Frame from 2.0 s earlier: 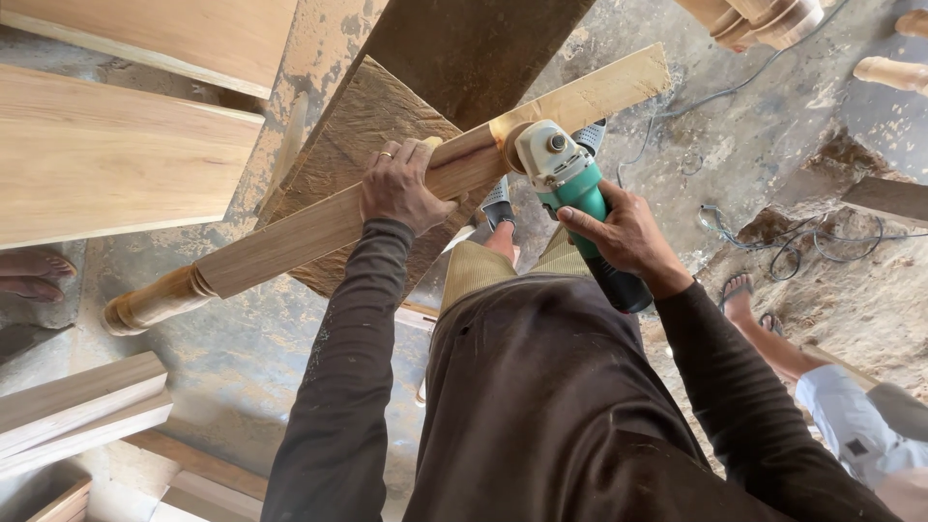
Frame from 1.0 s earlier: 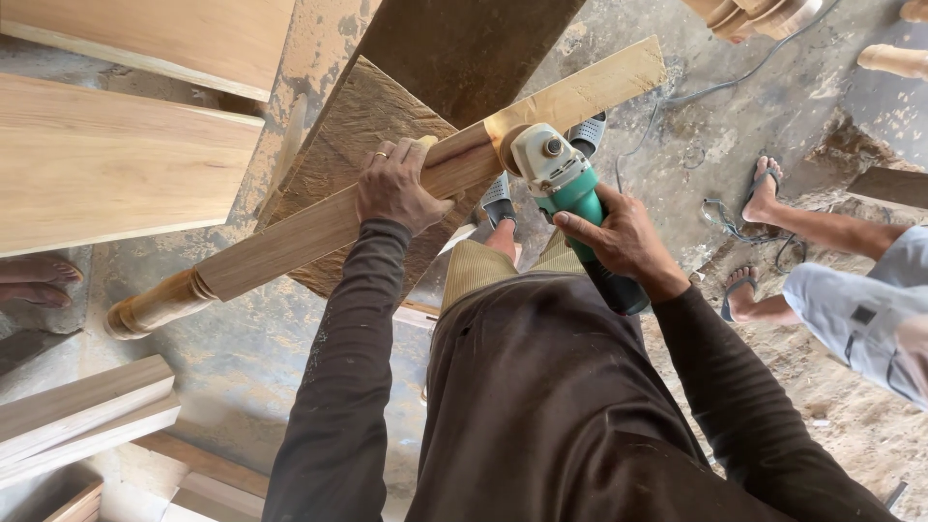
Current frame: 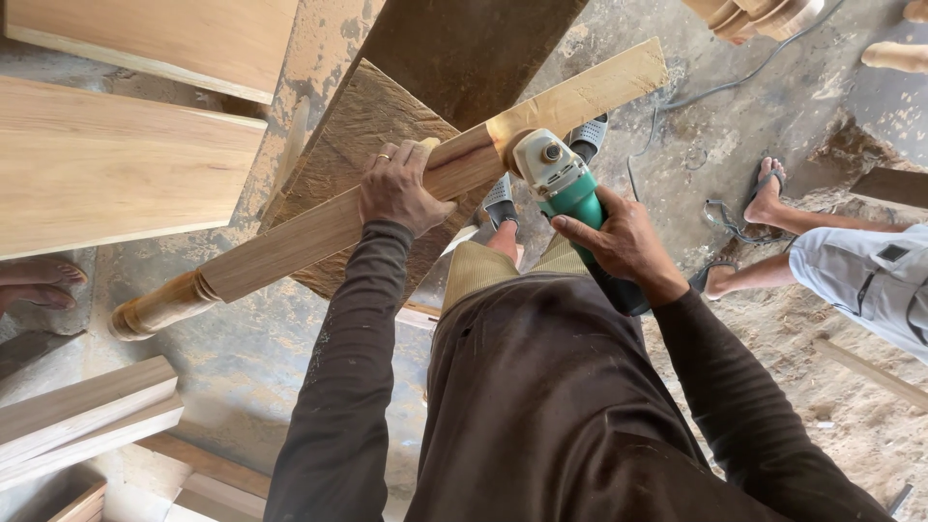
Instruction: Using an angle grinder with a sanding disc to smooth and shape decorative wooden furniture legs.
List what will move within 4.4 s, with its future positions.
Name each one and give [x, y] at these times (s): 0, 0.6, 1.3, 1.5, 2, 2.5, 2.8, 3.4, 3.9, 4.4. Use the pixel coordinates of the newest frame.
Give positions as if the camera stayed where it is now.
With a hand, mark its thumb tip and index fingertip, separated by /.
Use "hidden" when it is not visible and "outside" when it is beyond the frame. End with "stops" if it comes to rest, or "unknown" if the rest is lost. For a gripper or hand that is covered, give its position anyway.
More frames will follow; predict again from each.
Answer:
green angle grinder with sanding disc: [577, 209] [578, 209] [579, 201] [575, 199] [577, 199] [571, 196] [568, 198] [567, 193] stops
right hand: [556, 222]/[573, 204] [557, 221]/[572, 209] [558, 215]/[572, 202] [554, 213]/[569, 204] [554, 216]/[579, 186] [551, 212]/[567, 202] [547, 215]/[565, 195] [546, 208]/[560, 195] [547, 206]/[565, 184] [545, 207]/[563, 183]

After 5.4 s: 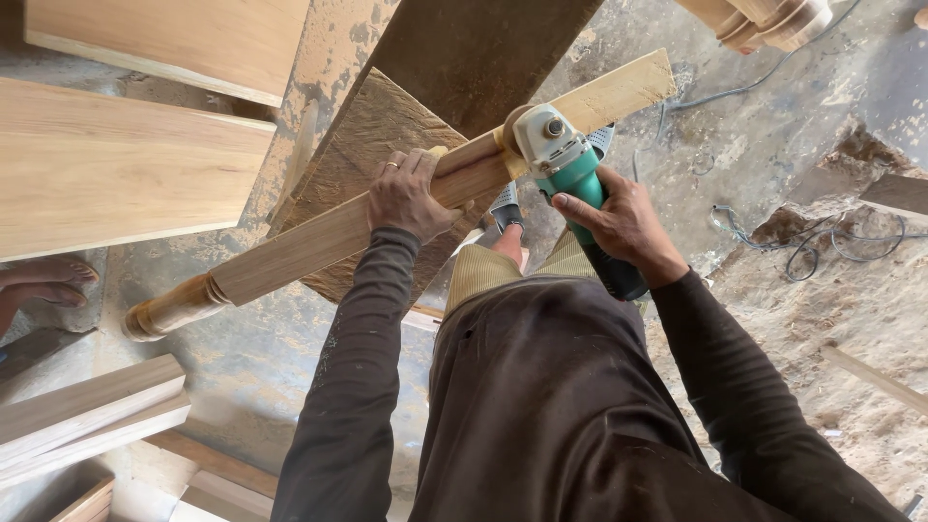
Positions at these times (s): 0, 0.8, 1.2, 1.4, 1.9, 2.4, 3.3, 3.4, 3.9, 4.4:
wooden furniture leg with turned end: [403, 203] [407, 203] [407, 203] [407, 201] [407, 203] [407, 202] [409, 197] [408, 195] [393, 203] [411, 182]
green angle grinder with sanding disc: [576, 187] [574, 175] [573, 169] [574, 168] [595, 165] [589, 187] [613, 200] [614, 200] [637, 204] [695, 192]
left hand: [470, 207]/[436, 152] [466, 207]/[436, 157] [468, 205]/[439, 154] [472, 204]/[438, 160] [465, 207]/[440, 150] [467, 207]/[442, 148] [464, 203]/[445, 143] [462, 204]/[444, 144] [444, 208]/[401, 136] [443, 199]/[429, 152]
right hand: [555, 200]/[570, 189] [554, 189]/[569, 186] [552, 183]/[567, 175] [554, 180]/[568, 174] [569, 183]/[599, 162] [565, 202]/[585, 183] [593, 216]/[616, 202] [596, 217]/[617, 200] [620, 217]/[627, 208] [685, 207]/[683, 193]

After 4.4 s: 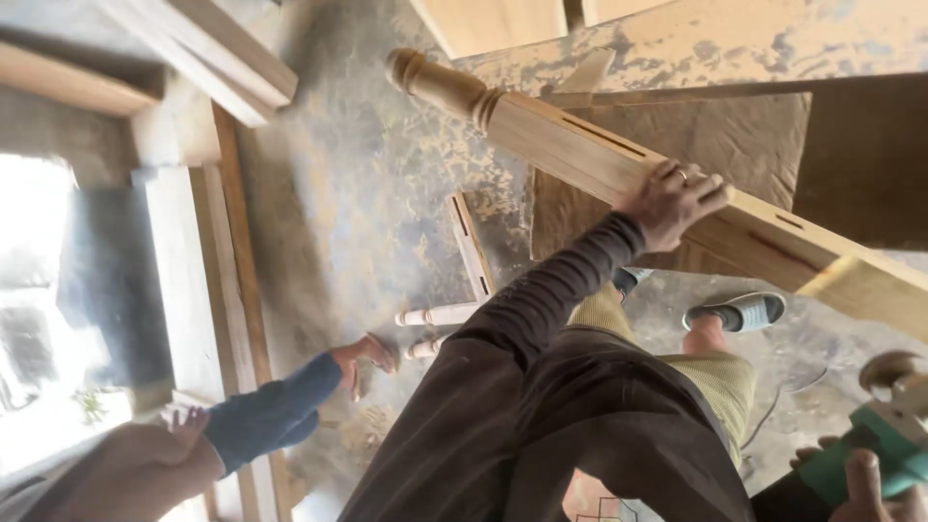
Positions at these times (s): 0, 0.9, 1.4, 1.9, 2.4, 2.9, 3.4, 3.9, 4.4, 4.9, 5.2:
wooden furniture leg with turned end: [670, 196] [687, 215] [710, 213] [709, 215] [710, 218] [703, 216] [695, 214] [697, 217] [698, 218] [696, 212] [702, 210]
green angle grinder with sanding disc: [877, 452] [782, 397] [745, 356] [753, 354] [741, 352] [725, 346] [728, 348] [728, 349] [726, 350] [752, 354] [755, 356]
left hand: [671, 232]/[715, 194] [685, 241]/[711, 194] [701, 250]/[722, 194] [694, 250]/[716, 194] [697, 254]/[720, 194] [691, 253]/[714, 191] stops
right hand: [857, 452]/[861, 441] [776, 391]/[765, 375] [746, 354]/[734, 338] [755, 350]/[745, 328] [752, 348]/[730, 329] [741, 342]/[713, 325] [740, 346]/[714, 328] [743, 344]/[713, 330] [741, 343]/[711, 333] [762, 352]/[733, 334] [765, 354]/[736, 338]

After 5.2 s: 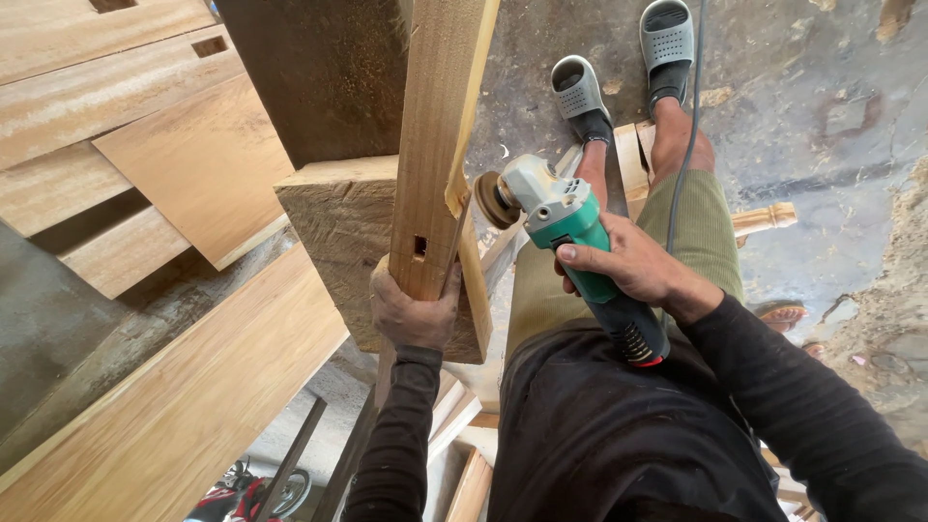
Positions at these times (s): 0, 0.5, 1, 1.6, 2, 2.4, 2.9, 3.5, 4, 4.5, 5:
wooden furniture leg with turned end: [422, 262] [414, 252] [397, 291] [393, 279] [408, 272] [418, 260] stops
green angle grinder with sanding disc: [576, 244] [673, 250] [660, 249] [591, 238] [602, 201] [565, 227] [553, 222] [546, 219] [544, 222] [544, 229] [542, 232]
left hand: [461, 268]/[399, 264] [435, 278]/[391, 239] [438, 275]/[393, 244] [439, 265]/[387, 233] [463, 253]/[386, 243] [452, 263]/[371, 246] [457, 259]/[378, 249] [454, 262]/[375, 254] stops
right hand: [564, 253]/[558, 249] [656, 257]/[642, 237] [678, 256]/[636, 226] [578, 265]/[577, 226] [584, 231]/[582, 194] [552, 241]/[546, 228] [541, 244]/[535, 228] [535, 236]/[531, 224] [534, 241]/[532, 233] [533, 246]/[526, 237] [530, 256]/[523, 240]

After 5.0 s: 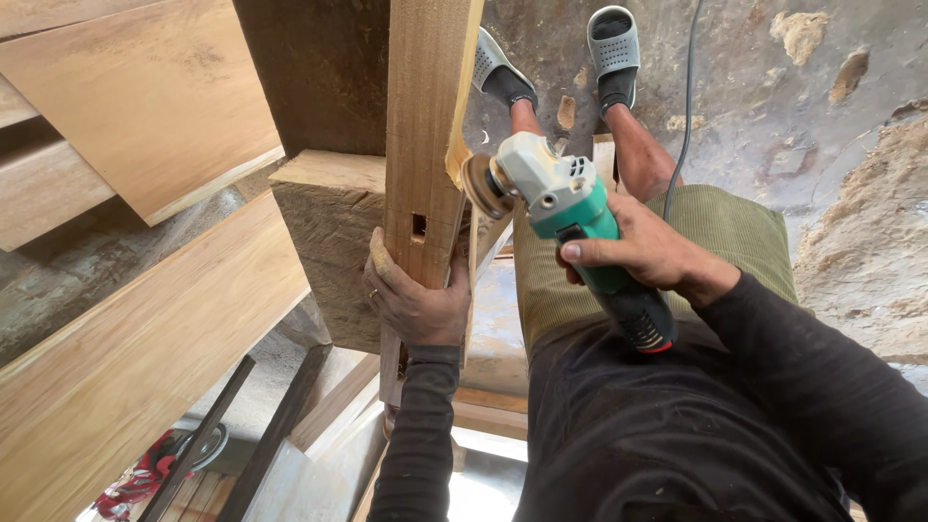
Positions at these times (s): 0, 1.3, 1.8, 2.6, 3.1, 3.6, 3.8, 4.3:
wooden furniture leg with turned end: [422, 248] [420, 252] [419, 257] [421, 259] [423, 261] [422, 263] [420, 265] [402, 246]
green angle grinder with sanding disc: [580, 226] [580, 229] [583, 220] [582, 217] [580, 232] [572, 244] [570, 223] [647, 215]
left hand: [458, 251]/[373, 230] [457, 257]/[374, 238] [457, 255]/[374, 240] [459, 258]/[376, 243] [458, 262]/[378, 245] [455, 267]/[377, 248] [456, 265]/[376, 251] [400, 282]/[360, 238]
right hand: [567, 254]/[553, 231] [569, 254]/[557, 227] [574, 238]/[560, 219] [570, 233]/[561, 221] [569, 250]/[555, 233] [561, 269]/[548, 244] [559, 239]/[552, 231] [629, 244]/[618, 228]

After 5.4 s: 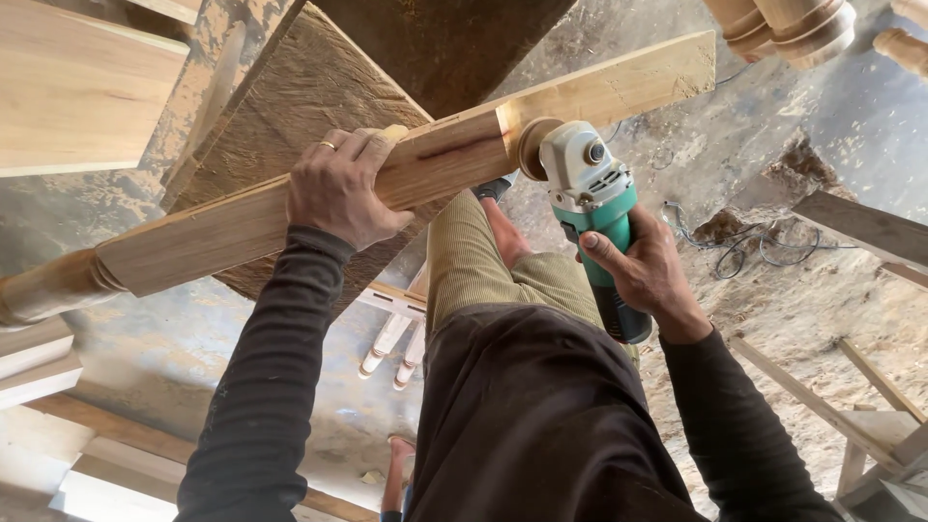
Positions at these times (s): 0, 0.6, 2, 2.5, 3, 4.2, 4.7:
green angle grinder with sanding disc: [596, 218] [592, 211] [585, 191] [593, 178] [589, 161] [639, 140] [628, 161]
right hand: [581, 235]/[588, 217] [562, 235]/[588, 197] [561, 210]/[578, 188] [564, 193]/[589, 177] [555, 181]/[587, 164] [605, 163]/[633, 149] [607, 176]/[628, 156]

